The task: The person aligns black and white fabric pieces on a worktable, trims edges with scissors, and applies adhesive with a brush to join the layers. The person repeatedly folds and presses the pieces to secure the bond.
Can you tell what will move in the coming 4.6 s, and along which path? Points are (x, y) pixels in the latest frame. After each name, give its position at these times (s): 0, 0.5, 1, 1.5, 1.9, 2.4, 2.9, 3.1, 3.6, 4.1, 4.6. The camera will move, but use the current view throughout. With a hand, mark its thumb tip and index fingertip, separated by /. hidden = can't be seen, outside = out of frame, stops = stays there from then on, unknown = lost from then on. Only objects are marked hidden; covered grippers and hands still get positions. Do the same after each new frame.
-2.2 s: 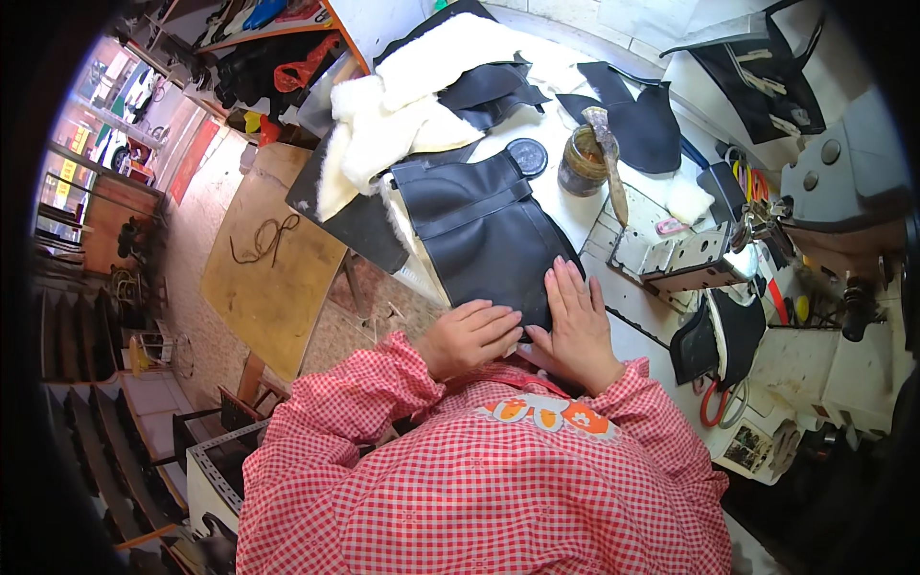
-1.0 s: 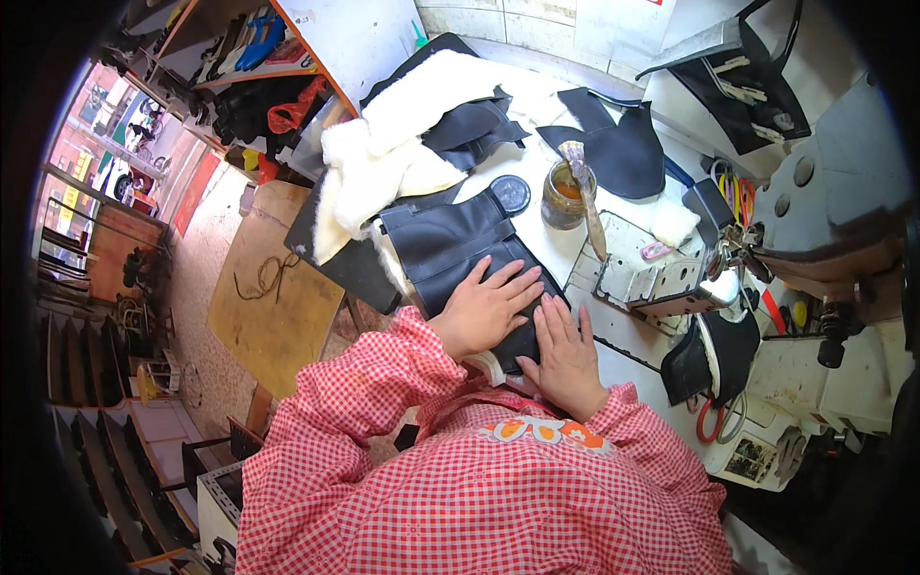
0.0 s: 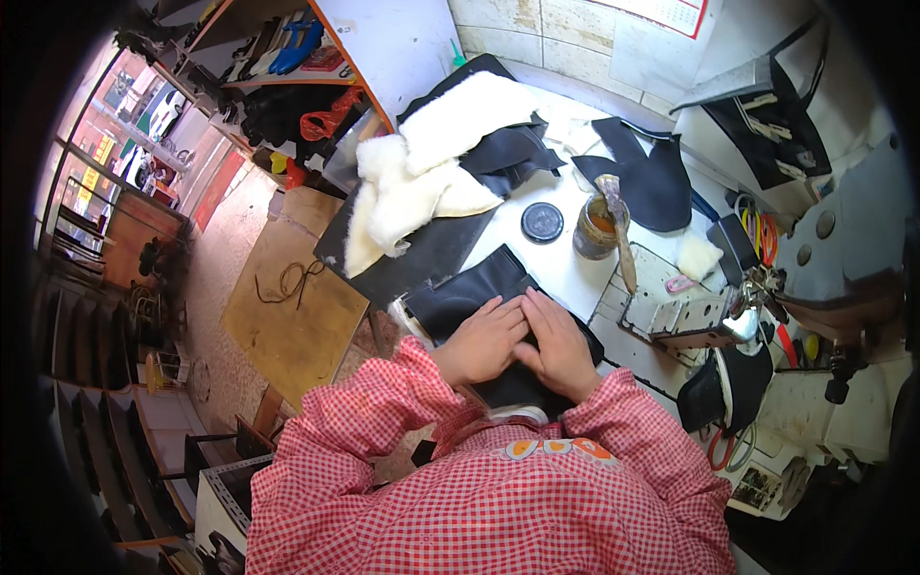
black leather boot panel with white fleece lining: (493, 328) (496, 326) (491, 329) (493, 327) (493, 325) (511, 333) (498, 351) (503, 344) (508, 304) stops
left hand: (522, 348)/(531, 312) (503, 311)/(515, 282) (392, 270)/(387, 255) (402, 295)/(404, 302) (450, 271)/(453, 251) (504, 289)/(516, 263) (487, 305)/(491, 287) (445, 311)/(453, 298) (502, 400)/(508, 362) (508, 380)/(517, 354) (487, 370)/(499, 354)
right hand: (516, 345)/(527, 301) (497, 351)/(516, 298) (484, 340)/(501, 284) (485, 342)/(484, 286) (482, 341)/(484, 289) (557, 358)/(556, 329) (558, 350)/(569, 324) (565, 346)/(572, 332) (566, 384)/(559, 367) (550, 383)/(545, 367) (547, 385)/(544, 368)

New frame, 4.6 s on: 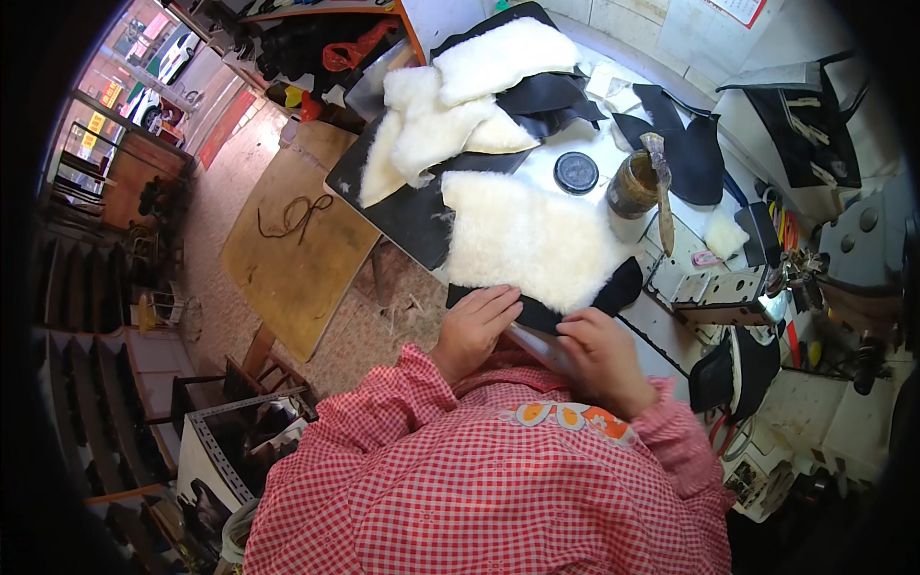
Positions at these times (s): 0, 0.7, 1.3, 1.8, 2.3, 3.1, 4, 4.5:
left hand: (502, 320)/(516, 304) (509, 298)/(512, 292) (511, 300)/(508, 294) (515, 309)/(517, 280) (517, 309)/(518, 281) (511, 312)/(515, 287) (526, 325)/(532, 306) (535, 318)/(539, 298)
right hand: (566, 341)/(565, 323) (802, 544)/(810, 526) (528, 312)/(530, 297) (529, 302)/(529, 299) (529, 303)/(527, 293) (524, 313)/(528, 308) (543, 333)/(547, 318) (534, 332)/(549, 314)

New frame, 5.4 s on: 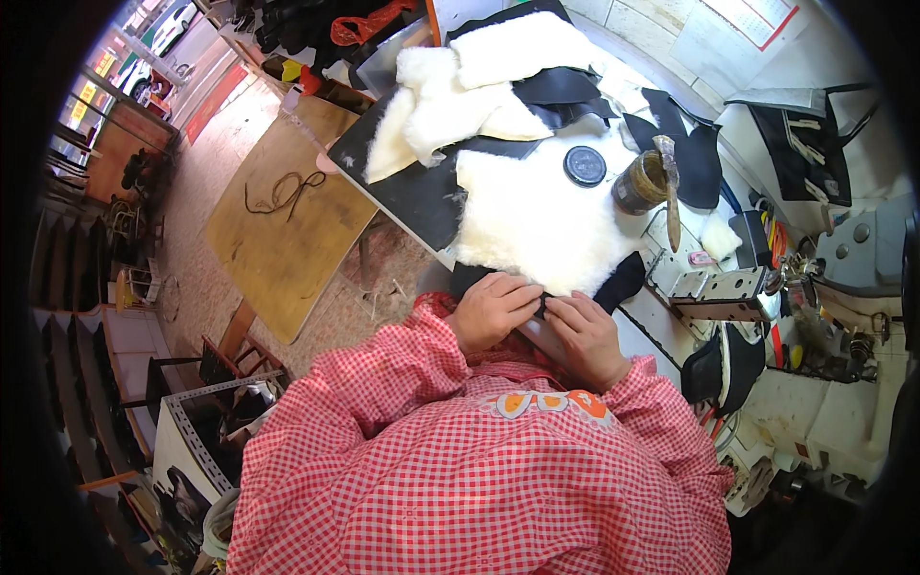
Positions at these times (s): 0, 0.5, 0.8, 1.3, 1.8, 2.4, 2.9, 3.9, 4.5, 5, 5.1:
black leather boot panel with white fleece lining: (540, 233) (538, 238) (538, 238) (538, 237) (540, 238) (536, 232) (587, 238) stops
left hand: (521, 317)/(535, 301) (548, 327)/(561, 309) (563, 325)/(573, 311) (565, 319)/(578, 304) (557, 338)/(575, 315) (492, 316)/(509, 295) (547, 296)/(557, 283) (538, 288)/(545, 255) (508, 290)/(528, 279) (486, 298)/(511, 284) (501, 300)/(522, 281)
right hand: (551, 333)/(552, 313) (569, 343)/(576, 322) (567, 343)/(578, 322) (586, 329)/(586, 320) (573, 342)/(581, 330) (526, 288)/(526, 281) (575, 270)/(577, 274) (557, 274)/(561, 275) (545, 294)/(544, 288) (543, 307)/(524, 285) (537, 311)/(520, 286)

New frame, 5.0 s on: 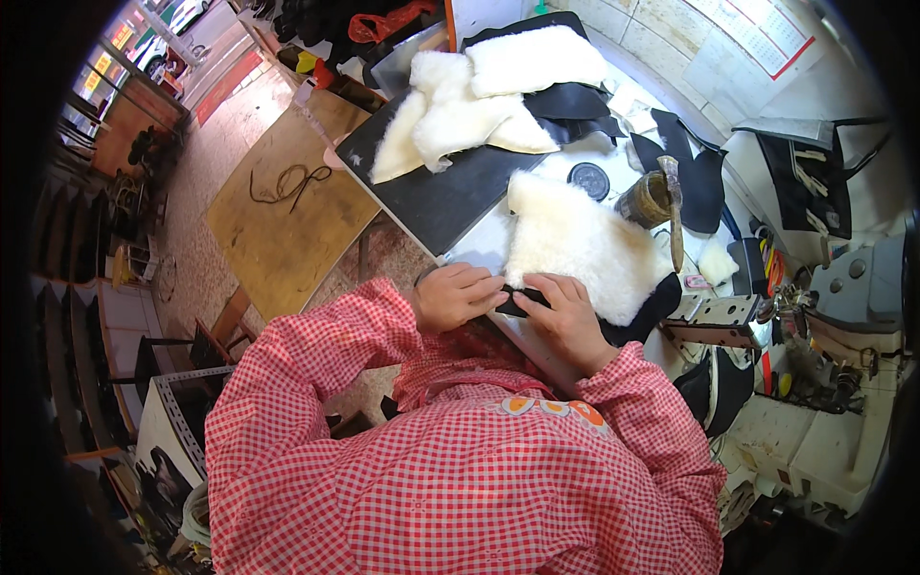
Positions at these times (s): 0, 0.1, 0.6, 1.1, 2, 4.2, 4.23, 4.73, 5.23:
left hand: (482, 305)/(507, 294) (496, 309)/(518, 292) (544, 327)/(564, 282) (530, 321)/(536, 314) (528, 348)/(552, 301) (559, 322)/(579, 298) (559, 324)/(579, 300) (562, 329)/(570, 321) (548, 330)/(553, 319)
right hand: (537, 319)/(520, 296) (530, 322)/(516, 296) (551, 363)/(558, 314) (570, 336)/(571, 312) (572, 367)/(572, 344) (590, 353)/(588, 334) (590, 350)/(587, 332) (593, 342)/(588, 333) (579, 321)/(578, 318)

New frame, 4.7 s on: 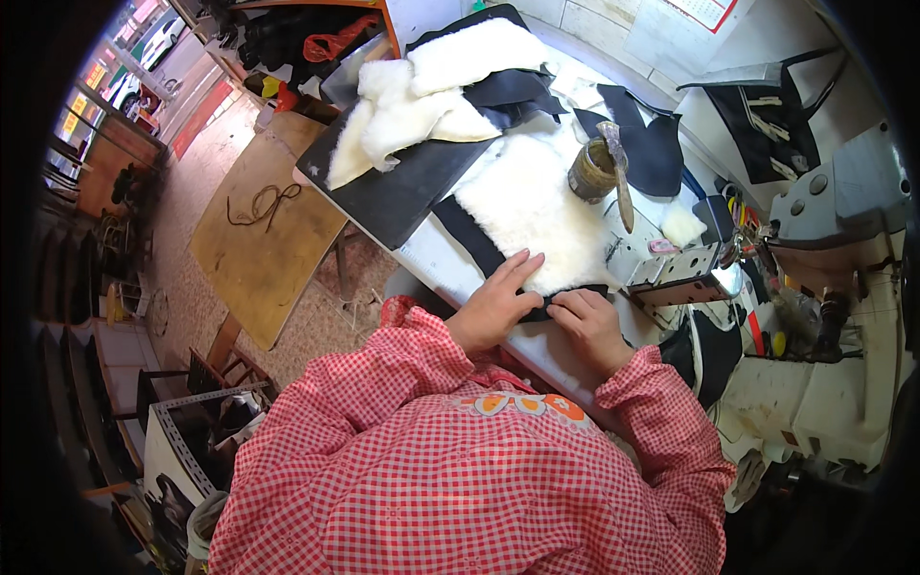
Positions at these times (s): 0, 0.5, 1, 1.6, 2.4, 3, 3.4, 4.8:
black leather boot panel with white fleece lining: (525, 227) (524, 227) (519, 229) (518, 226) (524, 238) (522, 251) (517, 246) (517, 242)
scissors with red and grey handles: hidden hidden hidden hidden (693, 413) (682, 457) (570, 405) (546, 372)
left hand: (527, 310)/(533, 301) (512, 312)/(515, 300) (508, 308)/(502, 294) (512, 299)/(500, 285) (535, 294)/(532, 286) (559, 283)/(556, 286) (554, 272)/(556, 279) (554, 271)/(557, 278)
right hand: (559, 319)/(553, 311) (544, 300)/(543, 297) (527, 304)/(528, 298) (542, 298)/(547, 291) (688, 423)/(710, 410) (672, 462)/(685, 446) (551, 435)/(554, 409) (567, 374)/(528, 358)

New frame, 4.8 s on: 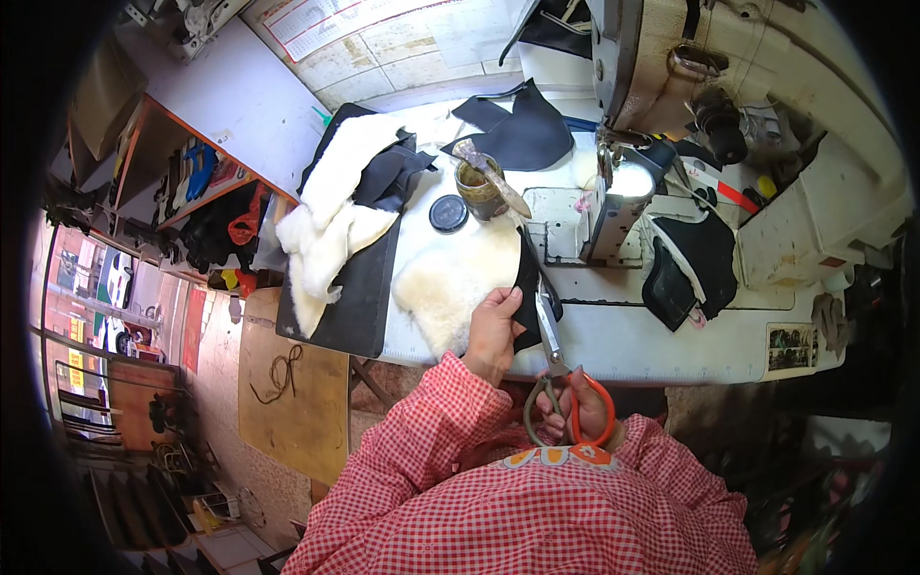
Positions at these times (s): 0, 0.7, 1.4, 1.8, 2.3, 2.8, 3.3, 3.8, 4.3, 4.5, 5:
scissors with red and grey handles: (561, 377) (559, 376) (559, 374) (558, 363) (558, 360) (560, 358) (560, 359) (564, 357) (557, 352) stops
right hand: (579, 366)/(537, 375) (571, 370)/(537, 382) (584, 363)/(532, 375) (586, 350)/(530, 365) (589, 346)/(530, 362) (588, 346)/(534, 364) (589, 346)/(533, 362) (592, 344)/(537, 361) (586, 339)/(532, 354) stops

